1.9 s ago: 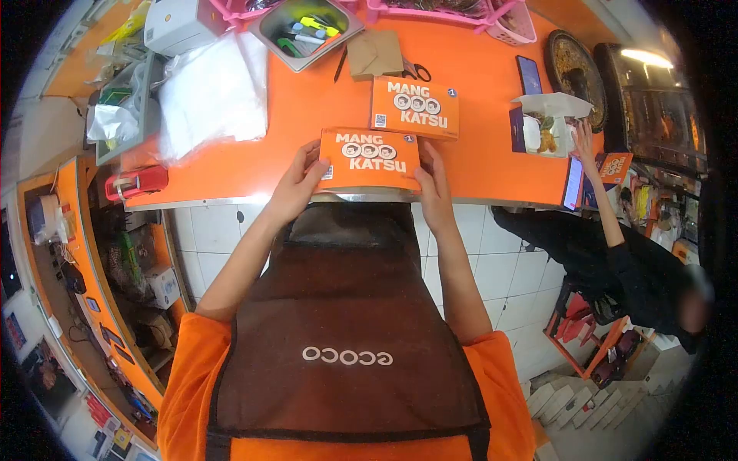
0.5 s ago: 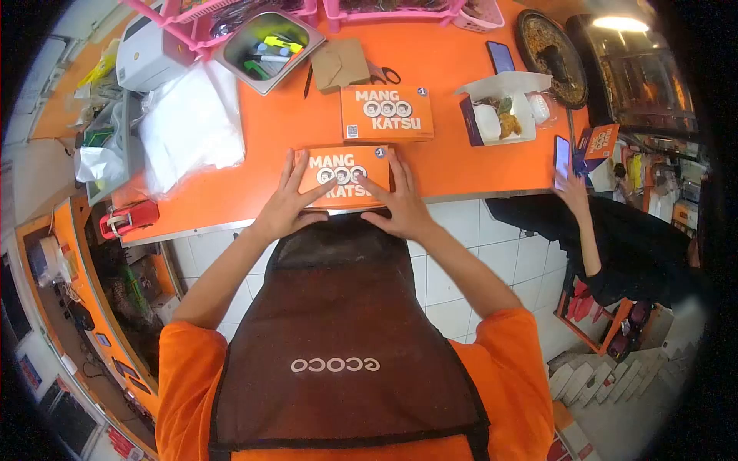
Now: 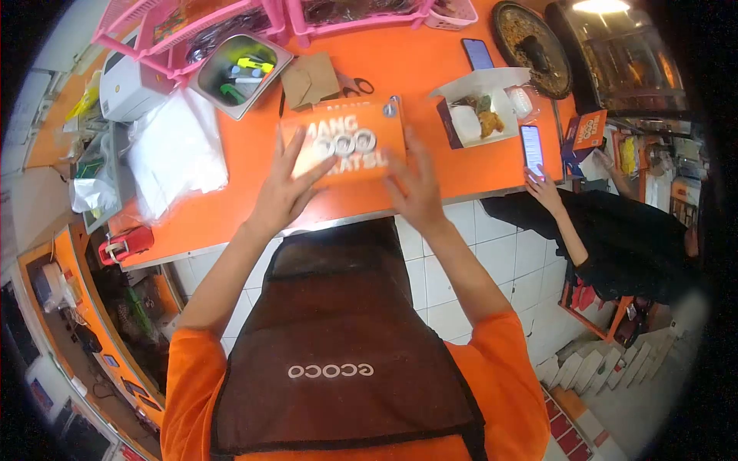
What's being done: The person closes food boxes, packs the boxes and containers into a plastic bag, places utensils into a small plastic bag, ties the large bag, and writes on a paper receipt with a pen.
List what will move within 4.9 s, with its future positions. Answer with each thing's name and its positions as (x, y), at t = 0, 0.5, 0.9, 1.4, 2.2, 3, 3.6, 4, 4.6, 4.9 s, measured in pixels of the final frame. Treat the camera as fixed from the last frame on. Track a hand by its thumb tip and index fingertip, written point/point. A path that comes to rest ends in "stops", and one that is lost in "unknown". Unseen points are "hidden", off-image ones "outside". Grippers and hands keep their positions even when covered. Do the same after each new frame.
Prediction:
orange Mang Katsu food box: (343, 143) (363, 112) (370, 97) stops
orange Mang Katsu food box: (480, 116) (493, 127) (446, 154) (417, 166) (399, 167) (394, 173) (387, 167) (388, 169) (396, 166) (396, 166)
left hand: (316, 187)/(332, 160) (352, 153)/(358, 122) (395, 157)/(395, 125) (378, 195)/(374, 185) (346, 178)/(346, 178) (354, 190)/(339, 166) (377, 206)/(382, 173) (376, 208)/(379, 176) (314, 195)/(296, 167) (180, 206)/(169, 192)
right hand: (390, 172)/(386, 148) (474, 170)/(478, 169) (443, 213)/(438, 207) (439, 163)/(445, 147) (429, 160)/(424, 148) (429, 178)/(422, 149) (418, 186)/(402, 166) (421, 190)/(405, 167) (441, 91)/(438, 63) (269, 173)/(256, 161)

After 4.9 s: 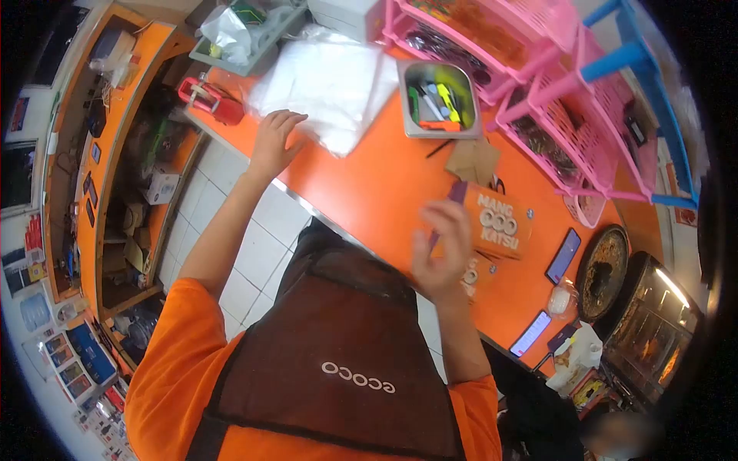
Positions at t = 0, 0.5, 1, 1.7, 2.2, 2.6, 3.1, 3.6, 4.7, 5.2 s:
clear plastic bag: hidden (305, 74) (303, 72) (311, 74) (324, 70) (317, 68) (203, 72) (211, 142) (366, 349) (346, 382)
left hand: (300, 137)/(304, 119) (284, 105)/(289, 101) (286, 108)/(296, 102) (288, 116)/(297, 109) (293, 111)/(297, 109) (290, 96)/(292, 90) (208, 40)/(211, 31) (259, 154)/(309, 130) (326, 323)/(328, 317) (333, 370)/(351, 363)
right hand: (421, 228)/(424, 213) (308, 121)/(311, 120) (301, 118)/(306, 111) (295, 124)/(303, 112) (303, 117)/(305, 117) (292, 97)/(297, 104) (199, 48)/(210, 35) (191, 45)/(233, 27) (391, 361)/(413, 348) (363, 383)/(367, 381)

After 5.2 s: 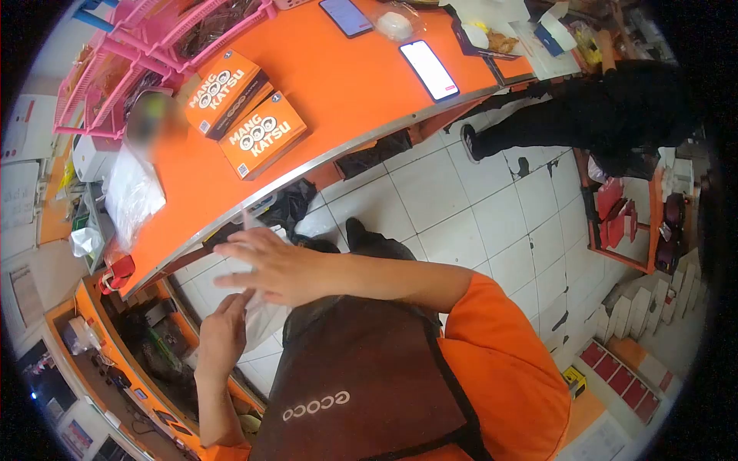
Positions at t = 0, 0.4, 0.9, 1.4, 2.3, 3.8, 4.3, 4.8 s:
clear plastic bag: (263, 309) (261, 295) (255, 304) (253, 285) (267, 271) (237, 334) (279, 320) (276, 312)
left hand: (244, 311)/(248, 289) (224, 301)/(225, 298) (240, 306)/(236, 297) (232, 290)/(231, 292) (213, 297)/(212, 297) (229, 381)/(235, 375) (264, 352)/(269, 342) (255, 369)/(257, 359)
right hand: (256, 292)/(243, 285) (256, 295)/(265, 283) (257, 296)/(272, 283) (249, 308)/(256, 286) (297, 205)/(299, 215) (223, 256)/(231, 261) (237, 289)/(236, 283) (300, 266)/(289, 249)

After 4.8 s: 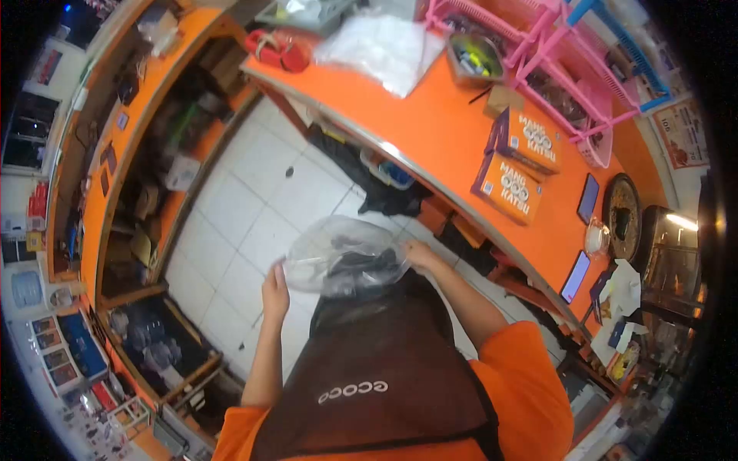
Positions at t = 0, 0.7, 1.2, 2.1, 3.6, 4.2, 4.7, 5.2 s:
orange Mang Katsu food box: (534, 138) (534, 138) (534, 138) (534, 138) (534, 138) (525, 138) (531, 136) (423, 104)
clear plastic bag: (346, 258) (373, 206) (367, 249) (378, 246) (422, 103) (419, 82) (424, 86) (422, 75)
left hand: (280, 269)/(286, 262) (333, 241)/(328, 211) (325, 252)/(319, 247) (310, 282)/(325, 280) (358, 121)/(376, 75) (352, 87)/(377, 67) (366, 92)/(374, 58) (372, 103)/(381, 50)
right hand: (395, 256)/(399, 236) (429, 191)/(422, 178) (420, 237)/(412, 229) (440, 227)/(428, 223) (455, 131)/(449, 109) (516, 137)/(522, 111) (524, 142)/(532, 106) (414, 107)/(411, 62)

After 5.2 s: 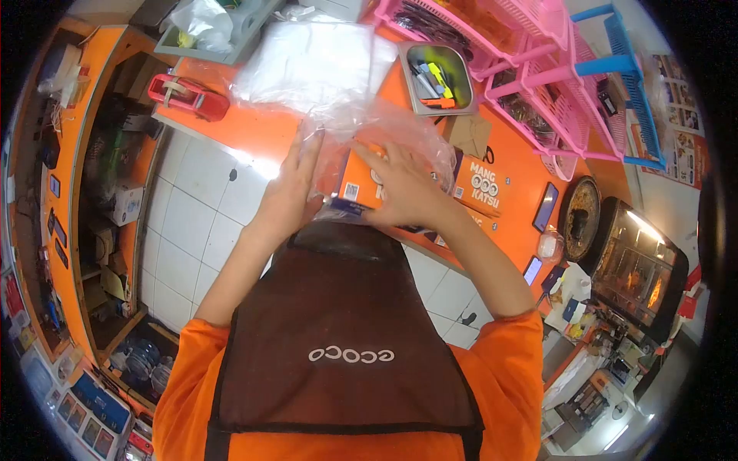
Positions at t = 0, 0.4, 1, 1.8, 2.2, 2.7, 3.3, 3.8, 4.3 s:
orange Mang Katsu food box: (375, 182) (379, 166) (386, 178) (379, 189) (385, 175) (400, 185) (416, 179) stops
orange Mang Katsu food box: (466, 232) (466, 232) (466, 232) (466, 232) (466, 232) (466, 232) (461, 228) (466, 233) (411, 221)
clear plastic bag: (375, 159) (347, 178) (348, 189) (361, 188) (366, 179) (372, 185) (378, 182) (380, 184) (357, 175)
left hand: (316, 199)/(319, 132) (309, 218)/(278, 145) (290, 208)/(283, 141) (348, 188)/(337, 155) (347, 189)/(340, 163) (340, 191)/(347, 156) (376, 227)/(379, 189) (344, 194)/(336, 160) (309, 167)/(299, 146)
right hand: (367, 209)/(360, 142) (350, 161)/(384, 137) (367, 164)/(395, 150) (357, 174)/(383, 167) (364, 172)/(394, 157) (372, 170)/(402, 165) (447, 230)/(466, 206) (455, 255)/(480, 222) (401, 248)/(426, 187)

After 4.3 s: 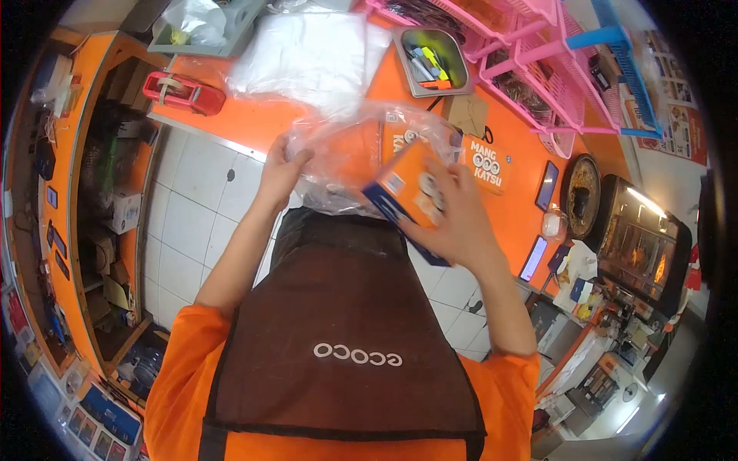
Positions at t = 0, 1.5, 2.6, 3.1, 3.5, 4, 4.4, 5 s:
orange Mang Katsu food box: (482, 165) (482, 165) (389, 135) (371, 158) (377, 159) (377, 159) (377, 159) (362, 150)
orange Mang Katsu food box: (417, 198) (375, 154) (375, 154) hidden hidden hidden hidden hidden
clear plastic bag: (360, 157) (367, 150) (365, 172) (373, 159) (376, 159) (376, 156) (381, 155) (397, 157)
brown paper packet: (466, 115) (466, 115) (466, 115) (466, 115) (463, 107) (466, 151) (425, 144) (429, 141)
left hand: (311, 151)/(299, 132) (300, 134)/(289, 126) (327, 158)/(310, 135) (313, 149)/(297, 122) (306, 153)/(289, 123) (313, 147)/(299, 118) (330, 148)/(314, 115) (420, 184)/(429, 155)
right hand: (411, 224)/(431, 160) (442, 161)/(445, 144) (366, 158)/(415, 97) (344, 155)/(386, 115) (447, 110)/(481, 106) (471, 168)/(490, 135) (421, 160)/(447, 131) (483, 137)/(481, 140)

